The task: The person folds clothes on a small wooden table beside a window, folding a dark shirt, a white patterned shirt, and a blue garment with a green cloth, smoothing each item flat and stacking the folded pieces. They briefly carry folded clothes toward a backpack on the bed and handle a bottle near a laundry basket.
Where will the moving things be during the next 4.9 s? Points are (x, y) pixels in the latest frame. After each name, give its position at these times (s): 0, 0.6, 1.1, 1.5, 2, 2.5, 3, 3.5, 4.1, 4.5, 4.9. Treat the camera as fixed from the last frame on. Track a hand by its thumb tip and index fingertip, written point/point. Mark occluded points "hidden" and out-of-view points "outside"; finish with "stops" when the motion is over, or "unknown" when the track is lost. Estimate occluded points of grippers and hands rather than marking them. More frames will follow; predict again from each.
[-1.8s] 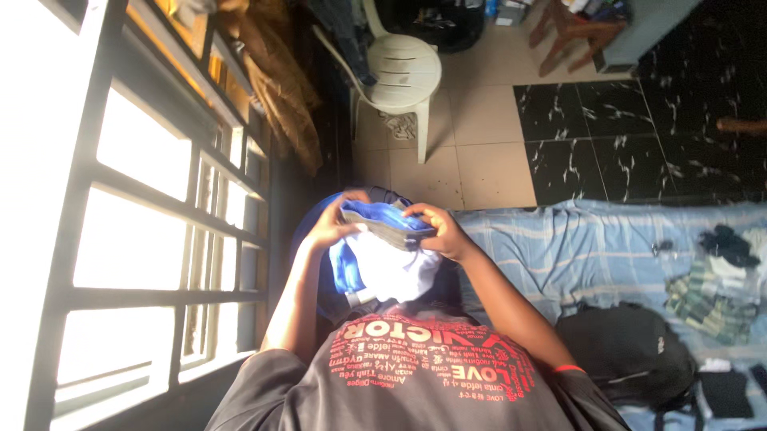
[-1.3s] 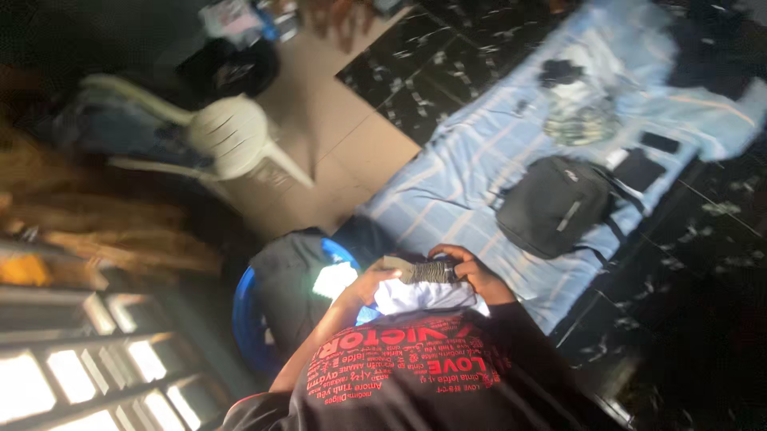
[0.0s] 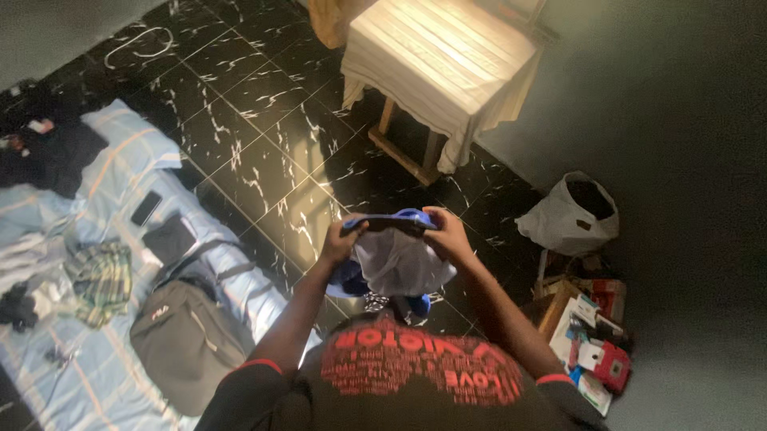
blue and white shorts: (389, 254) (436, 67) outside (442, 41) (430, 27) stops
left hand: (366, 224)/(367, 219) outside outside (475, 84)/(465, 66) (388, 43)/(376, 51) (343, 267)/(319, 228) outside outside outside outside outside
right hand: (424, 230)/(424, 207) (494, 33)/(495, 23) outside (485, 41)/(483, 39) (392, 70)/(380, 53) (331, 172)/(307, 193) (295, 391)/(292, 425) outside outside outside outside

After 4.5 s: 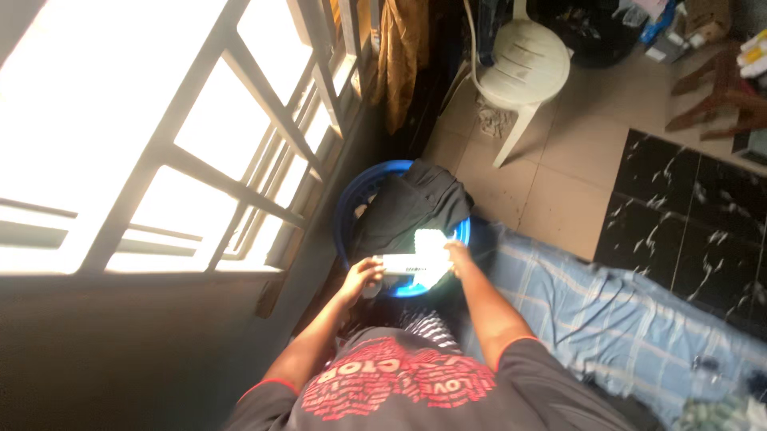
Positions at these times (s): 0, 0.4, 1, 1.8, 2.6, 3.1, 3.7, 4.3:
green cloth: (431, 254) (430, 256) (436, 253) (483, 361) outside outside outside outside
dark grey socks: hidden hidden hidden (524, 371) outside outside outside outside
white bottle with dark lettering: (399, 263) (402, 263) (410, 258) (420, 294) hidden hidden hidden hidden
left hand: (380, 270)/(385, 265) (379, 270)/(382, 265) (402, 267)/(403, 263) (501, 357)/(512, 368) outside outside outside outside
right hand: (439, 244)/(440, 239) (428, 245)/(435, 233) (440, 240)/(439, 238) (510, 401)/(516, 384) outside outside outside outside

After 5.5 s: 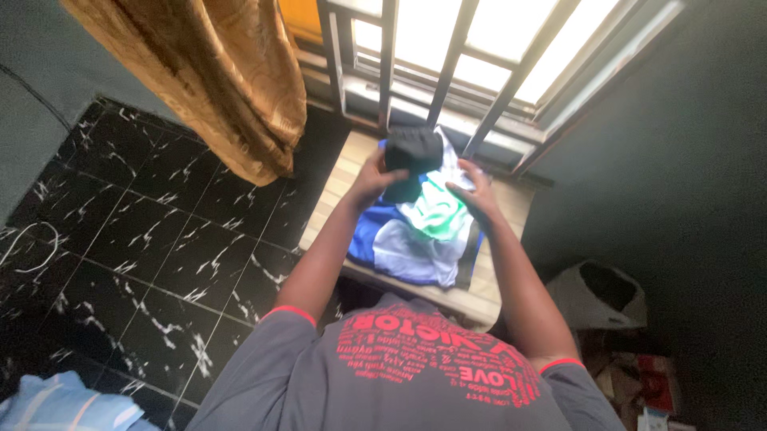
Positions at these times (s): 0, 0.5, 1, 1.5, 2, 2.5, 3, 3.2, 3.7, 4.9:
dark grey socks: (411, 158) (414, 156) (397, 133) (366, 135) (336, 210) (339, 215) (336, 219) (337, 222) (334, 211) (324, 192)
left hand: (405, 178)/(405, 148) (399, 166)/(392, 140) (398, 137)/(385, 136) (353, 122)/(347, 103) (346, 245)/(339, 234) (341, 249)/(340, 244) (344, 259)/(342, 244) (340, 244)/(335, 235) (332, 237)/(329, 224) (321, 188)/(324, 188)
right hand: (446, 185)/(459, 162) (434, 143)/(422, 130) (415, 127)/(406, 118) (382, 128)/(380, 117) (359, 245)/(359, 229) (369, 250)/(365, 242) (362, 260)/(359, 248) (354, 243)/(358, 238) (351, 230)/(346, 220) (335, 191)/(333, 192)

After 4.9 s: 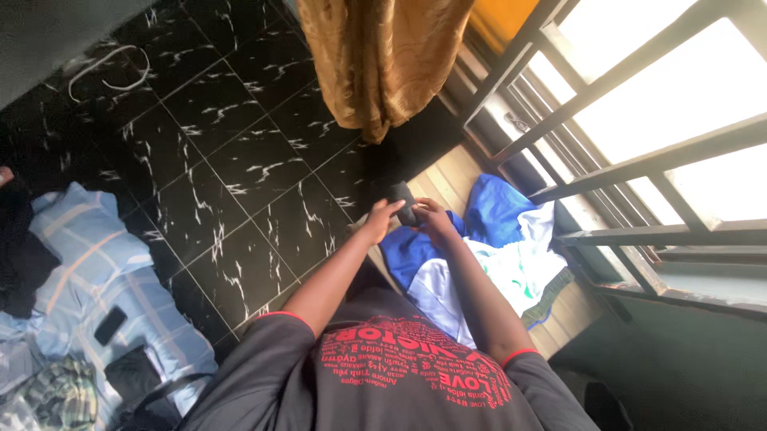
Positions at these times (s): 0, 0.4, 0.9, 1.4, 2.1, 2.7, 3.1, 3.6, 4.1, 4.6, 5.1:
green cloth: (509, 273) (509, 273) (509, 273) (509, 273) (508, 288) (485, 309) (499, 290) (475, 301) (495, 292) (538, 348) (540, 342)
dark grey socks: (404, 204) (452, 188) (471, 160) (441, 184) (448, 182) stops
left hand: (405, 202)/(406, 200) (427, 221)/(414, 205) (409, 240)/(404, 225) (404, 248)/(401, 233) (451, 290)/(456, 265) (479, 297)/(502, 281) (467, 242)/(475, 229) (432, 272)/(456, 258) (460, 250)/(466, 244) (490, 257)/(502, 263) (474, 251)/(485, 259)
right hand: (416, 208)/(412, 206) (462, 188)/(465, 178) (475, 177)/(477, 168) (445, 199)/(448, 182) (516, 284)/(527, 277) (517, 302)/(520, 291) (550, 310)/(540, 303) (540, 315)/(518, 296) (521, 314)/(522, 288) (576, 360)/(584, 334) (578, 357)/(588, 345)

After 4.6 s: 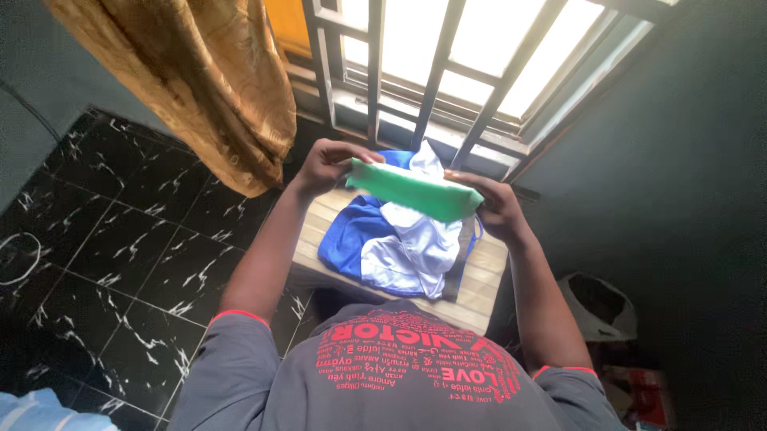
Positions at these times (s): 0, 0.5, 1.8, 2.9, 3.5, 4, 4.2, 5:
green cloth: (413, 190) (423, 195) (429, 216) (411, 230) (406, 238) (408, 232) (416, 230) (434, 232)
left hand: (362, 166)/(369, 162) (360, 180)/(368, 177) (383, 178)/(403, 178) (375, 228)/(371, 226) (368, 230)/(365, 225) (388, 215)/(381, 207) (386, 217)/(384, 211) (412, 237)/(413, 195)
right hand: (468, 203)/(453, 175) (472, 203)/(466, 185) (486, 200)/(458, 190) (443, 242)/(456, 236) (426, 267)/(446, 262) (439, 241)/(450, 238) (452, 236)/(458, 234) (426, 222)/(417, 214)

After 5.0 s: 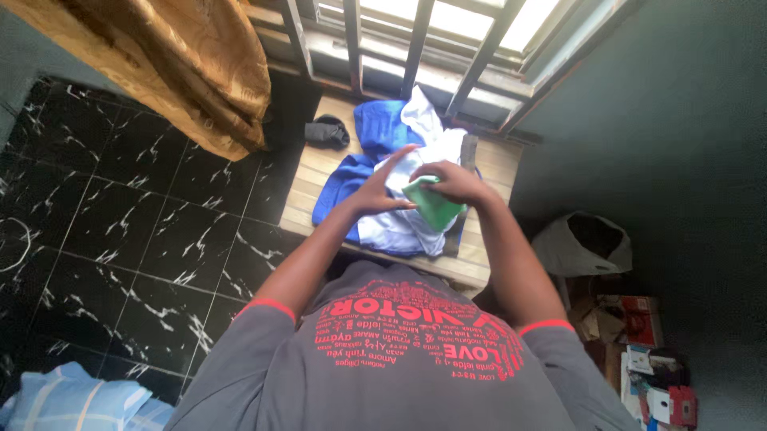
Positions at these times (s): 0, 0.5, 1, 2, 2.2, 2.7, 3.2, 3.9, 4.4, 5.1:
green cloth: (433, 201) (407, 212) (419, 198) (441, 206) (444, 197) (425, 192) (393, 183) (313, 141) (322, 136) (338, 138)
left hand: (410, 204)/(408, 160) (405, 193)/(412, 187) (390, 194)/(396, 185) (409, 189)/(411, 190) (404, 192)/(412, 193) (387, 178)/(395, 163) (381, 197)/(379, 178) (291, 163)/(308, 156) (332, 175)/(333, 155) (442, 173)/(473, 164)
right hand: (424, 189)/(414, 179) (447, 192)/(430, 199) (439, 211)/(433, 200) (487, 175)/(435, 176) (464, 192)/(436, 176) (439, 189)/(430, 188) (408, 182)/(397, 170) (361, 160)/(341, 156) (359, 166)/(351, 147) (455, 193)/(468, 188)

